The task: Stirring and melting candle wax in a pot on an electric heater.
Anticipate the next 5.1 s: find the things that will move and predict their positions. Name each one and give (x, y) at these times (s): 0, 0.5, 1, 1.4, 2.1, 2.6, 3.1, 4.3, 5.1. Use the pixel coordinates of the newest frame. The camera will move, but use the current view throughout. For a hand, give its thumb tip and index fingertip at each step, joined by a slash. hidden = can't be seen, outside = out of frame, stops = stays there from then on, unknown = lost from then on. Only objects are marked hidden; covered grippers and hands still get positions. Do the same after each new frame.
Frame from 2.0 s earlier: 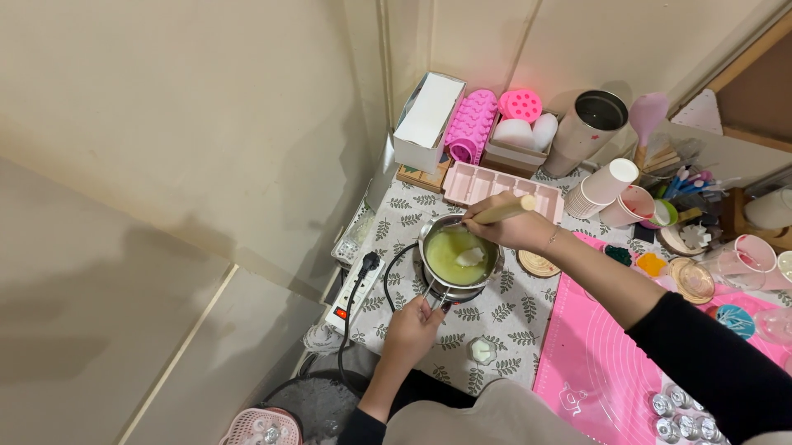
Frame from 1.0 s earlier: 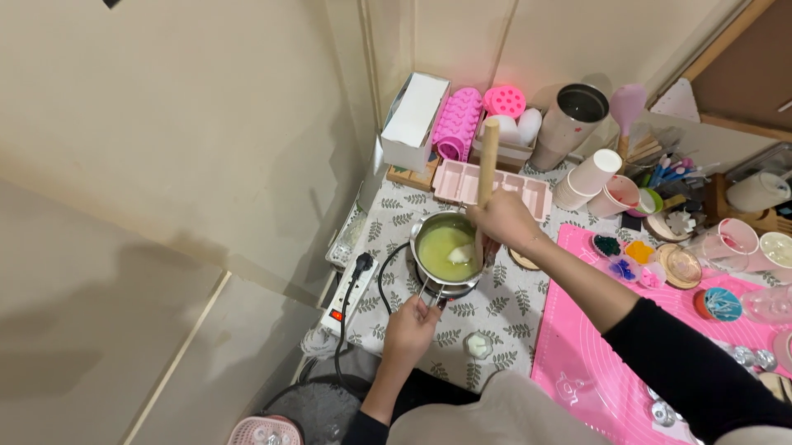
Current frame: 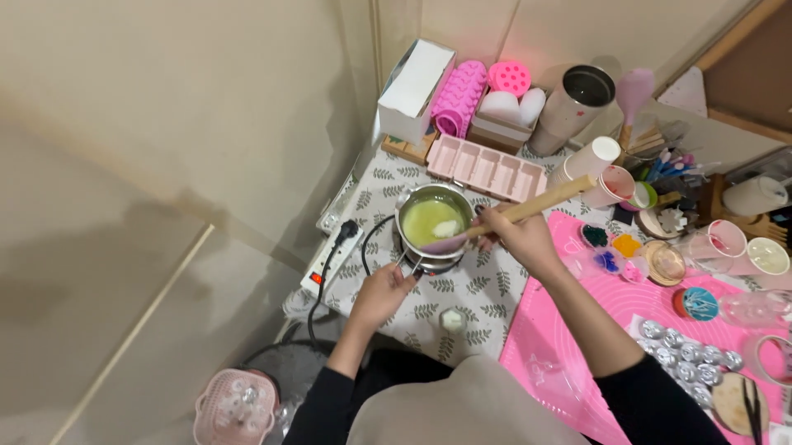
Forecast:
pink silicone spatula with wooden handle: (505, 218) (492, 233) (486, 245) (471, 250) (489, 219) (468, 208) (479, 197) (466, 182) (495, 188)
right hand: (486, 217)/(477, 229) (475, 235)/(466, 233) (467, 250)/(457, 238) (448, 249)/(445, 237) (463, 219)/(464, 213) (443, 214)/(452, 206) (454, 204)/(459, 196) (447, 193)/(452, 190) (473, 191)/(484, 197)

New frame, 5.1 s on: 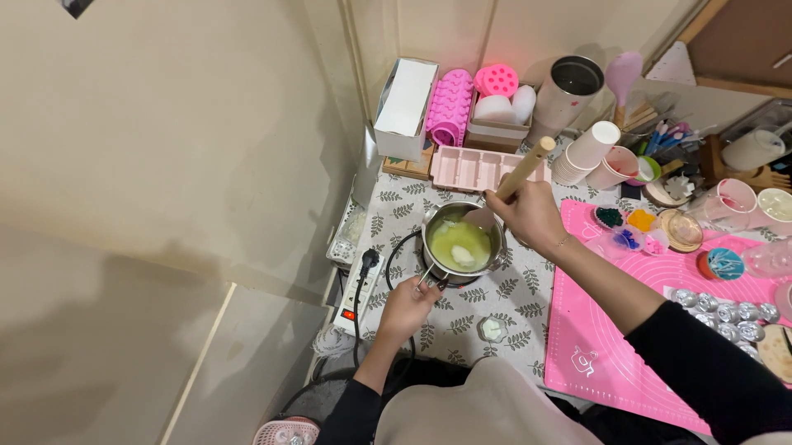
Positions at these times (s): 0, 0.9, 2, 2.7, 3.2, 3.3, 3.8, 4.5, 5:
pink silicone spatula with wooden handle: (509, 187) (515, 200) (457, 211) (429, 177) (474, 169) (489, 172) (517, 204) (535, 213) (521, 225)
right hand: (488, 194)/(499, 197) (504, 220)/(497, 216) (452, 231)/(449, 230) (425, 200)/(423, 195) (459, 184)/(468, 178) (471, 189)/(481, 186) (492, 211)/(504, 212) (508, 216)/(513, 212) (494, 235)/(495, 228)

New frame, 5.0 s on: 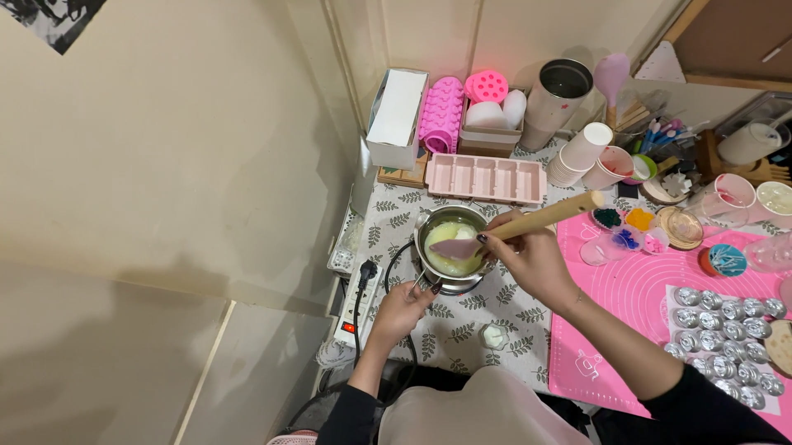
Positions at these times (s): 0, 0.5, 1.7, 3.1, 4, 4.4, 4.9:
pink silicone spatula with wooden handle: (514, 229) (487, 217) (461, 210) (537, 215) (559, 231) (515, 215) (542, 236)
right hand: (487, 240)/(488, 233) (472, 231)/(476, 229) (458, 227)/(450, 227) (512, 228)/(508, 225) (534, 238)/(528, 230) (500, 227)/(498, 219) (524, 241)/(520, 240)

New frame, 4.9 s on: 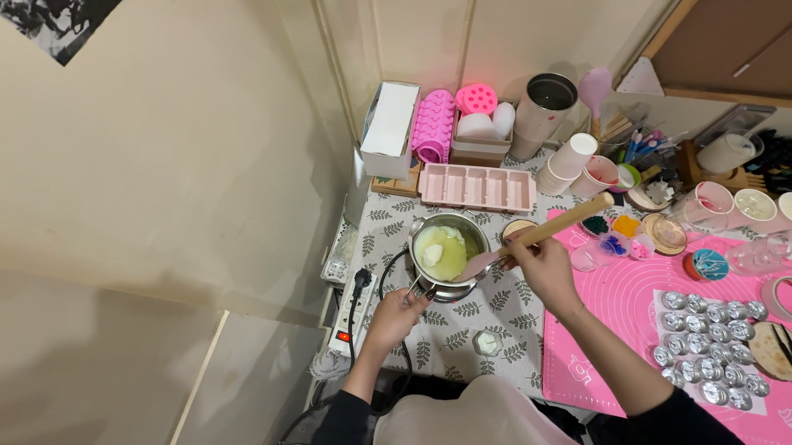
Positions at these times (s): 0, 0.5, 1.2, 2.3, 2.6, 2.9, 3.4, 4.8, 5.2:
pink silicone spatula with wooden handle: (531, 237) (524, 216) (450, 220) (477, 200) (443, 206) (452, 232) (495, 207) (468, 229) (478, 219)
right hand: (514, 243)/(510, 242) (491, 219)/(493, 220) (439, 234)/(438, 223) (469, 216)/(470, 212) (443, 225)/(440, 217) (451, 254)/(438, 253) (480, 219)/(471, 220) (459, 243)/(456, 239) (466, 234)/(464, 231)

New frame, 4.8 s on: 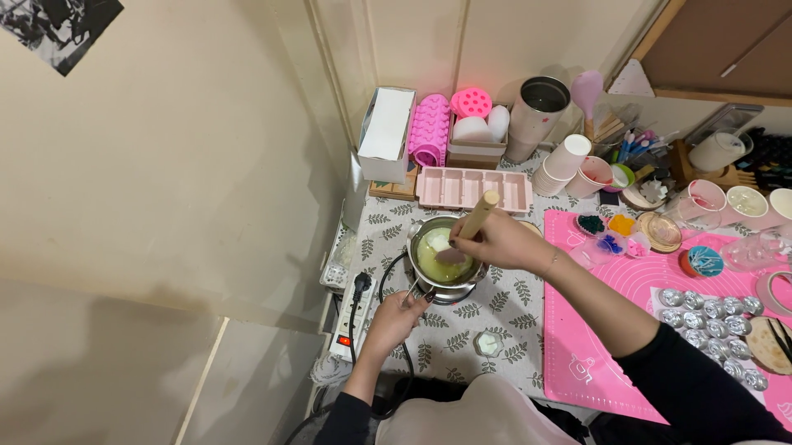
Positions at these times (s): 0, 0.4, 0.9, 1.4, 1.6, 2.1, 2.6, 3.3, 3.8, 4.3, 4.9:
pink silicone spatula with wooden handle: (468, 230) (477, 220) (475, 215) (483, 216) (483, 214) (480, 214) (472, 211) (470, 223) (471, 227) (487, 235) (489, 242)
right hand: (459, 244)/(456, 240) (466, 234)/(463, 232) (462, 226)/(462, 222) (466, 224)/(468, 227) (469, 223)/(472, 225) (468, 221)/(469, 222) (459, 219)/(463, 220) (454, 227)/(456, 229) (454, 232)/(454, 231) (468, 238)/(464, 237) (470, 247)/(466, 245)

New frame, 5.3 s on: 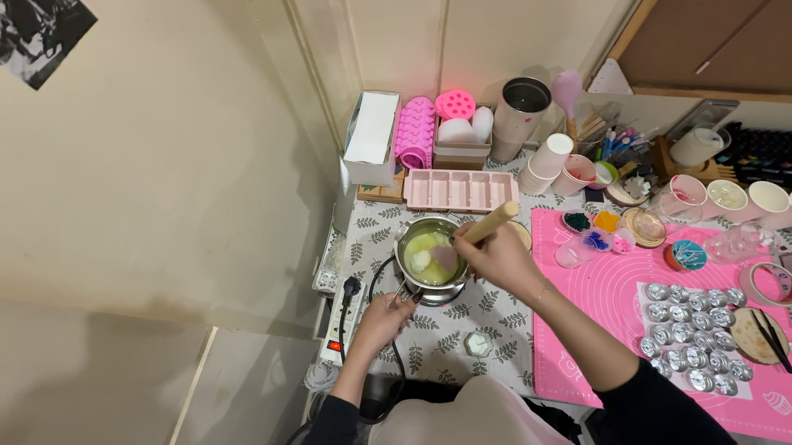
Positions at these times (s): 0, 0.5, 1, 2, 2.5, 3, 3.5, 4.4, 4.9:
pink silicone spatula with wooden handle: (474, 235) (480, 240) (469, 217) (474, 211) (477, 207) (452, 234) (469, 223) (457, 220) (449, 219)
right hand: (458, 241)/(458, 241) (466, 250)/(461, 252) (447, 221)/(451, 223) (461, 214)/(468, 219) (463, 205)/(473, 213) (448, 245)/(439, 239) (463, 234)/(456, 231) (451, 231)/(445, 224) (444, 224)/(434, 216)

